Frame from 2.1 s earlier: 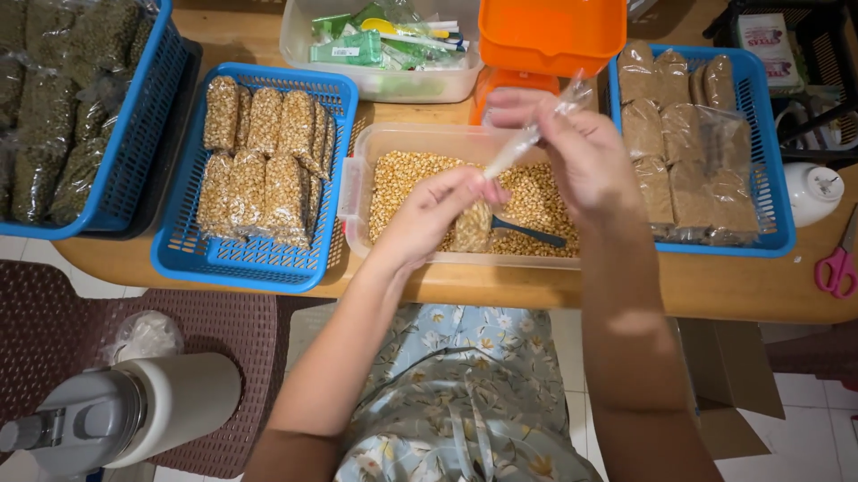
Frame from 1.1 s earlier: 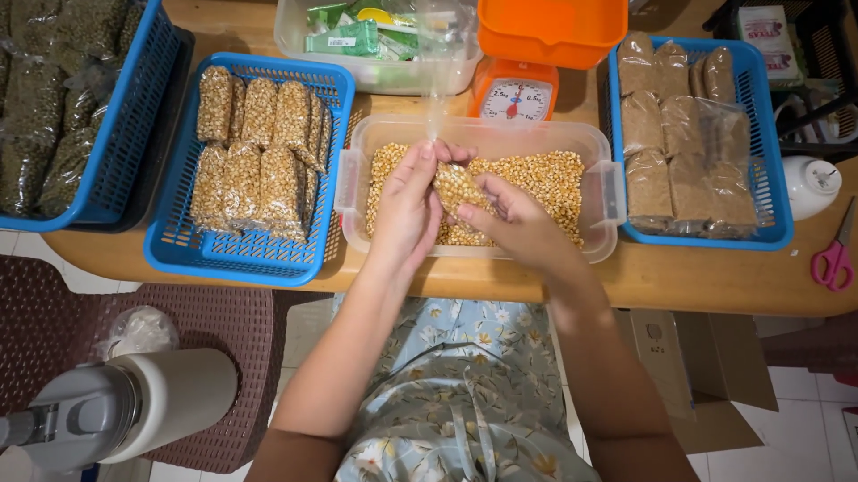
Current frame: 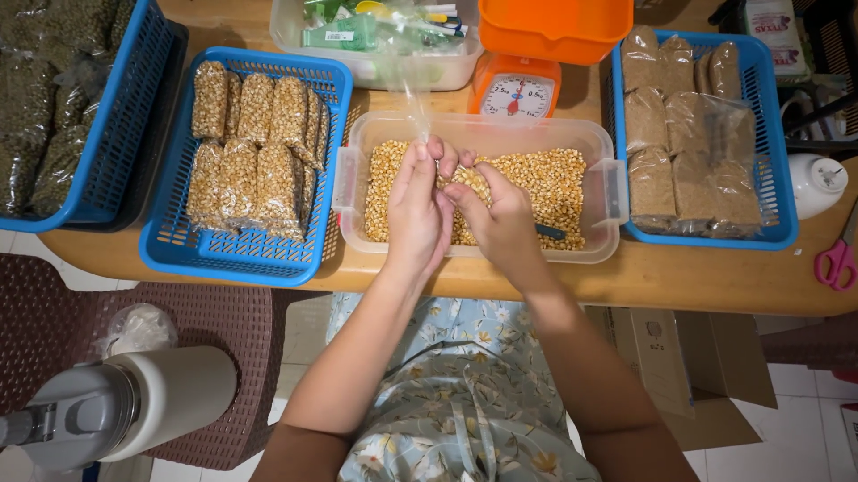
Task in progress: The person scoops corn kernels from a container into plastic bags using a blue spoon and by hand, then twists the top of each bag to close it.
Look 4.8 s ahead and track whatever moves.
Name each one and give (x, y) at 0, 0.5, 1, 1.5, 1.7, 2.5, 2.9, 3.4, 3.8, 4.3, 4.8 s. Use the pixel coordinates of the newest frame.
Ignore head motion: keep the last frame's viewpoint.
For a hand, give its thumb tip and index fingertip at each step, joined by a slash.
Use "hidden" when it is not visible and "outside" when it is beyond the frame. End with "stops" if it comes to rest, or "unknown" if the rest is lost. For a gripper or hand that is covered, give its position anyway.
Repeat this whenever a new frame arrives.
clear bag filled with corn kernels: (464, 185) (460, 191) (456, 192) (456, 192) (456, 192) (456, 192) (456, 192) (459, 192) (442, 203) (458, 215) (552, 263)
left hand: (420, 148)/(441, 155) (414, 157)/(439, 158) (412, 158)/(435, 158) (412, 159)/(435, 159) (413, 158)/(434, 159) (414, 157)/(434, 160) (414, 157)/(435, 161) (415, 155)/(439, 166) (431, 143)/(447, 172) (456, 194)/(455, 212) (586, 238)/(606, 223)
right hand: (448, 190)/(462, 188) (439, 193)/(458, 173) (432, 191)/(453, 172) (434, 192)/(454, 177) (433, 190)/(454, 175) (433, 191)/(455, 174) (433, 191)/(454, 177) (432, 187)/(453, 172) (455, 191)/(483, 132) (471, 207)/(479, 210) (542, 171)/(545, 160)

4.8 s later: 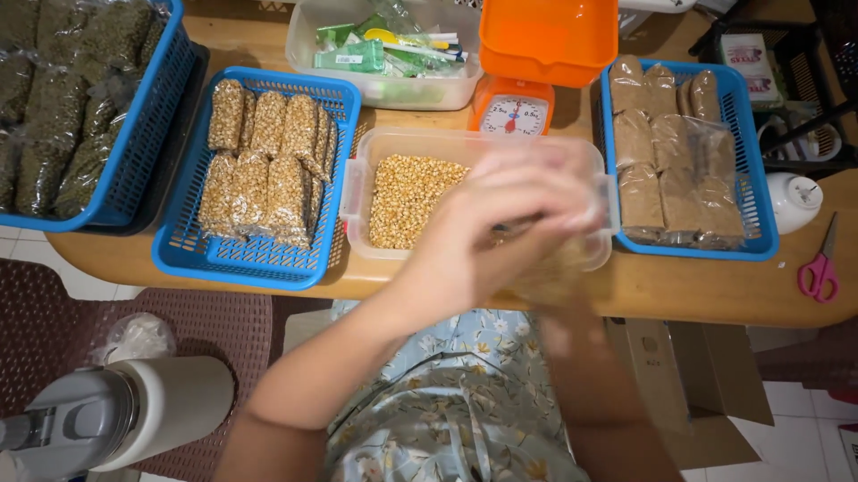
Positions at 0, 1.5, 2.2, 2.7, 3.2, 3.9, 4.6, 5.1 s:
clear bag filled with corn kernels: (547, 261) (480, 221) (482, 226) (472, 211) (477, 222) (475, 226) (469, 214) (456, 207)
left hand: (577, 231)/(595, 219) (473, 224)/(474, 208) (483, 226)/(483, 201) (476, 216)/(499, 184) (485, 201)/(497, 188) (468, 147)/(470, 138) (488, 230)/(456, 159) (469, 211)/(454, 192)
right hand: (537, 179)/(540, 170) (474, 201)/(478, 201) (493, 194)/(502, 164) (505, 186)/(507, 140) (506, 194)/(497, 179) (475, 175)/(460, 183) (477, 174)/(477, 178) (488, 168)/(475, 164)

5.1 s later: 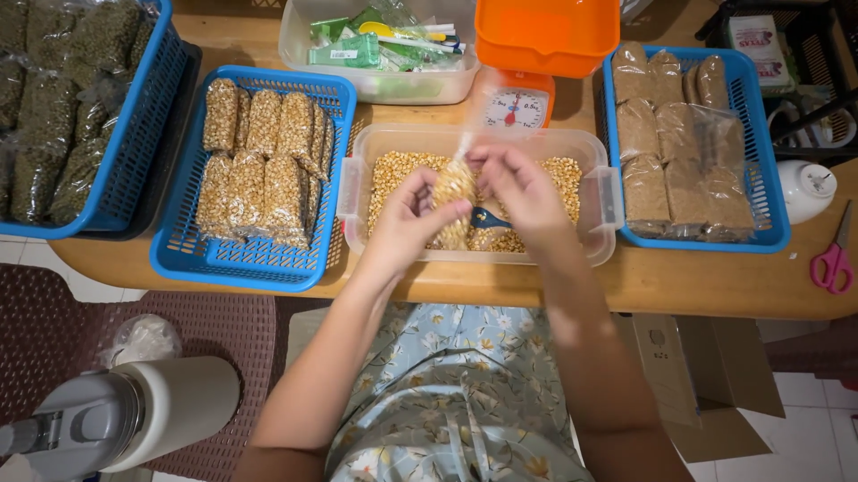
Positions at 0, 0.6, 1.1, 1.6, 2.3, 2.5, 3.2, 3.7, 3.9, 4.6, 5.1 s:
clear bag filled with corn kernels: (453, 204) (441, 194) (436, 200) (454, 216) (458, 203) (448, 187) (446, 185) (467, 209) (456, 204) (270, 103) (264, 119)
left hand: (467, 207)/(451, 188) (443, 168)/(438, 162) (454, 190)/(448, 175) (474, 222)/(473, 202) (474, 193)/(469, 183) (451, 161)/(447, 144) (448, 181)/(448, 171) (463, 218)/(456, 216) (461, 207)/(446, 171) (266, 88)/(240, 58) (233, 107)/(244, 82)
right hand: (485, 163)/(472, 159) (446, 234)/(461, 217) (446, 233)/(452, 189) (477, 193)/(472, 196) (502, 154)/(479, 147) (439, 225)/(441, 207) (448, 216)/(456, 233) (456, 216)/(469, 167) (451, 238)/(455, 200) (463, 210)/(482, 166) (473, 214)/(487, 172)

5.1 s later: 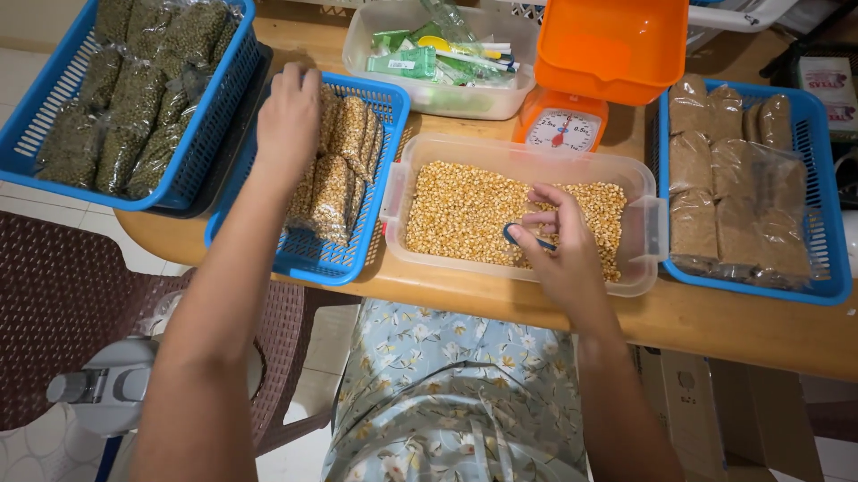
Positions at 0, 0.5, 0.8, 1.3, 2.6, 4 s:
empty clear plastic bag: (776, 194) (776, 194) (776, 194) (776, 194) (517, 220) (522, 223)
left hand: (295, 104)/(308, 82) (323, 125)/(332, 89) (415, 136)/(419, 89) (507, 225)/(515, 191) (493, 229)/(495, 233) (533, 226)/(513, 210)
right hand: (514, 228)/(532, 189) (516, 231)/(524, 199) (635, 203)/(644, 180) (733, 211)/(745, 212) (548, 200)/(542, 192) (519, 218)/(525, 208)

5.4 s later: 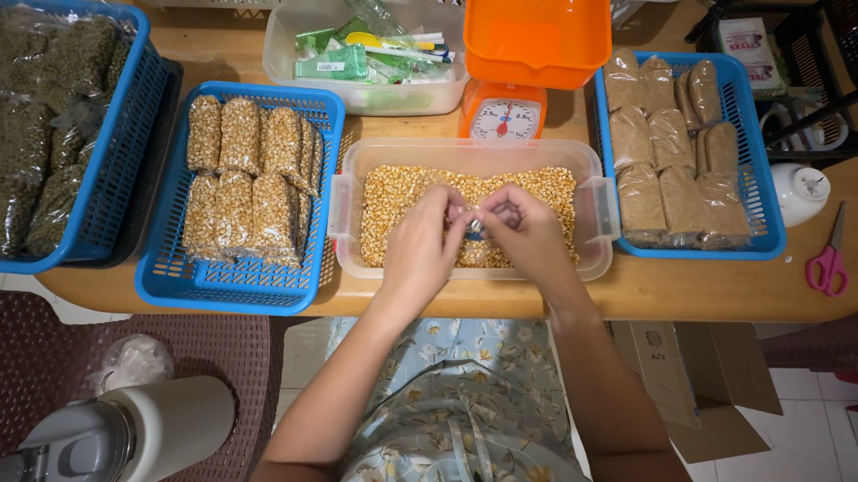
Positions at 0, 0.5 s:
empty clear plastic bag: (473, 225) (419, 207)
left hand: (469, 216)/(461, 206) (408, 199)/(418, 193)

